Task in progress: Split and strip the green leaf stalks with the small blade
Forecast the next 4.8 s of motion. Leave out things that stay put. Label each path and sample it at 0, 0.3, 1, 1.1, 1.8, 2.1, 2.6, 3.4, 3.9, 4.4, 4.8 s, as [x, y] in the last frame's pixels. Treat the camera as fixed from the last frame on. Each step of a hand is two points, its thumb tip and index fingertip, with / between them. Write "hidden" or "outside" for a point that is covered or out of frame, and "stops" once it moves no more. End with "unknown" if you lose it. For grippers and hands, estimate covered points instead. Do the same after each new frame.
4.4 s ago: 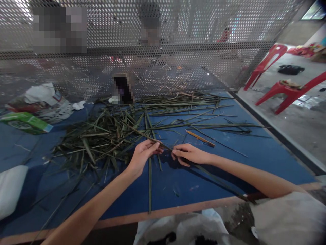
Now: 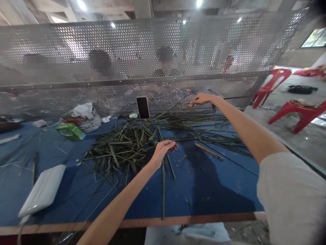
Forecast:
small orange-handled blade: [209, 152] [209, 152] [209, 152] [209, 152] [209, 152] [209, 152] [204, 146] [210, 154] [219, 144] [207, 160] [210, 153]
long green leaf stalk: [196, 100] [197, 95] [225, 40] [226, 37] [179, 157] [179, 159] [180, 164] [188, 166] [189, 168] [184, 184] [185, 188]
left hand: [176, 142]/[178, 147] [177, 143]/[178, 149] [177, 142]/[177, 149] [164, 134]/[167, 146] [188, 149]/[185, 148] [186, 153]/[183, 154] [188, 155]/[187, 160] [194, 163]/[194, 170] [194, 166]/[192, 173] [195, 164]/[195, 170] [197, 168]/[193, 172]
right hand: [189, 103]/[192, 107] [195, 95]/[198, 98] [230, 33]/[228, 36] [232, 30]/[233, 28] [178, 156]/[178, 158] [184, 160]/[187, 168] [206, 147]/[206, 148] [199, 154]/[199, 159] [208, 141]/[208, 147] [196, 160]/[203, 168] [198, 154]/[200, 159]

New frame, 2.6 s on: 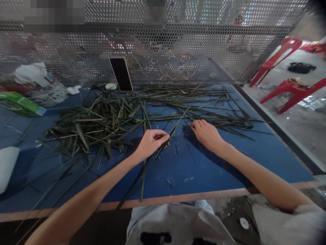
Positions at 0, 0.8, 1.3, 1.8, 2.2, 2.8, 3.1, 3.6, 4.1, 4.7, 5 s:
small orange-handled blade: [192, 126] [197, 134] [208, 124] [192, 142] [197, 134] [190, 134] [191, 138] [191, 144] [156, 118] [114, 119] [119, 125]
long green leaf stalk: [162, 146] [171, 148] [173, 150] [165, 167] [165, 171] [157, 168] [149, 166] [146, 171] [140, 162] [113, 163] [115, 162]
left hand: [171, 136]/[171, 141] [177, 145]/[178, 152] [177, 148]/[175, 155] [179, 145]/[178, 152] [180, 150]/[176, 154] [178, 142]/[179, 144] [173, 139]/[175, 138] [174, 140]/[175, 142] [154, 119]/[154, 128] [118, 119]/[118, 128] [122, 123]/[124, 134]
right hand: [193, 127]/[193, 128] [184, 135]/[184, 140] [197, 120]/[196, 127] [181, 142]/[188, 150] [184, 135]/[185, 141] [188, 130]/[183, 138] [187, 131]/[185, 137] [185, 135]/[186, 140] [153, 100]/[153, 106] [122, 92]/[132, 86] [120, 90]/[129, 89]

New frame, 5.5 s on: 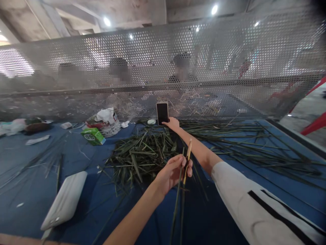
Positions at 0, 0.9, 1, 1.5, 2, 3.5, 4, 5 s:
small orange-handled blade: [187, 161] [188, 161] [187, 160] [192, 163] [192, 161] [248, 188] [251, 195] [252, 195]
smartphone: [162, 113] [162, 112] [162, 111] [184, 106] [201, 111] [210, 112] stops
long green leaf stalk: [177, 197] [177, 196] [177, 196] [180, 204] [181, 203] [200, 205] [200, 210] [199, 211]
left hand: [183, 158]/[182, 167] [183, 159]/[182, 167] [183, 159]/[182, 167] [189, 161]/[186, 169] [189, 161]/[185, 168] [224, 175]/[225, 178] [221, 180]/[223, 178] [222, 180]/[224, 180]
right hand: [162, 122]/[167, 121] [157, 120]/[169, 112] [157, 120]/[168, 112] [178, 114]/[190, 104] [193, 118]/[205, 109] [237, 173]/[233, 180] [235, 179]/[232, 185] [235, 179]/[232, 186]

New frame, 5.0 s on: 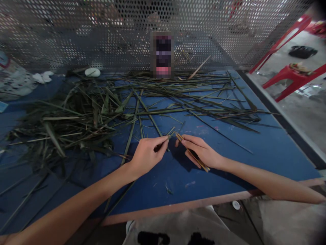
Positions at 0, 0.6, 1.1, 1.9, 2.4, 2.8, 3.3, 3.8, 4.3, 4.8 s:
long green leaf stalk: [139, 177] [140, 177] [139, 173] [141, 175] [141, 176] [141, 177] [144, 173] [144, 176] [144, 176] [146, 174]
left hand: [169, 142]/[173, 141] [170, 142]/[173, 143] [171, 139]/[174, 144] [171, 142]/[174, 143] [171, 143]/[173, 143] [174, 142]/[172, 150] [173, 142]/[173, 149] [173, 143]/[172, 150] [175, 140]/[175, 147] [175, 141]/[173, 151]
right hand: [181, 140]/[177, 147] [181, 140]/[183, 150] [183, 139]/[183, 148] [181, 142]/[184, 151] [180, 142]/[183, 152] [179, 143]/[182, 152] [184, 135]/[184, 146] [182, 139]/[183, 148] [181, 140]/[182, 149] [183, 136]/[184, 147]

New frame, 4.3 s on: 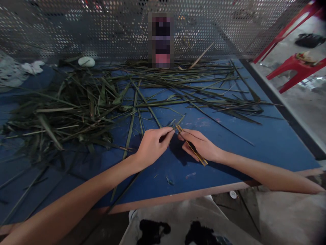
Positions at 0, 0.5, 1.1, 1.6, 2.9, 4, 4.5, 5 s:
small orange-handled blade: [192, 145] [194, 142] [191, 147] [192, 143] [194, 140] [195, 140] [191, 147] [194, 138]
long green leaf stalk: [144, 168] [145, 166] [146, 167] [147, 163] [153, 155] [155, 153] [159, 151] [165, 140]
left hand: [175, 132]/[175, 139] [175, 133]/[173, 143] [175, 133]/[174, 140] [175, 133]/[172, 144] [174, 136]/[173, 143] [175, 135]/[172, 145] [174, 135]/[171, 147] [173, 126]/[175, 133]
right hand: [181, 132]/[182, 141] [183, 128]/[183, 139] [178, 134]/[181, 143] [181, 129]/[183, 139] [184, 126]/[185, 136] [183, 128]/[185, 137] [179, 135]/[181, 144] [183, 126]/[185, 134]

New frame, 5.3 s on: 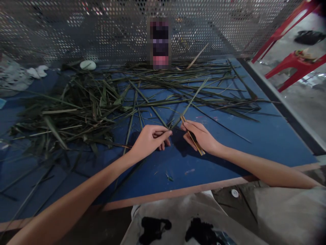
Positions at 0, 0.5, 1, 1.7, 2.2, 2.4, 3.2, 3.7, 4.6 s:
small orange-handled blade: [193, 135] [190, 141] [193, 138] [190, 144] [195, 126] [193, 127] [205, 110] [194, 124] [185, 138]
long green leaf stalk: [164, 137] [164, 139] [161, 132] [163, 132] [163, 136] [163, 138] [166, 133] [160, 129] [164, 130]
left hand: [174, 133]/[172, 140] [174, 136]/[169, 147] [169, 130]/[169, 135] [173, 131]/[172, 137] [174, 133]/[176, 128] [173, 137]/[176, 132] [172, 132]/[173, 136] [166, 128]/[166, 134] [165, 132]/[167, 131]
right hand: [183, 122]/[185, 131] [179, 129]/[183, 138] [181, 127]/[186, 136] [178, 133]/[182, 142] [189, 114]/[183, 121] [180, 122]/[177, 123] [191, 110]/[193, 115] [190, 116]/[188, 126] [179, 132]/[183, 143]

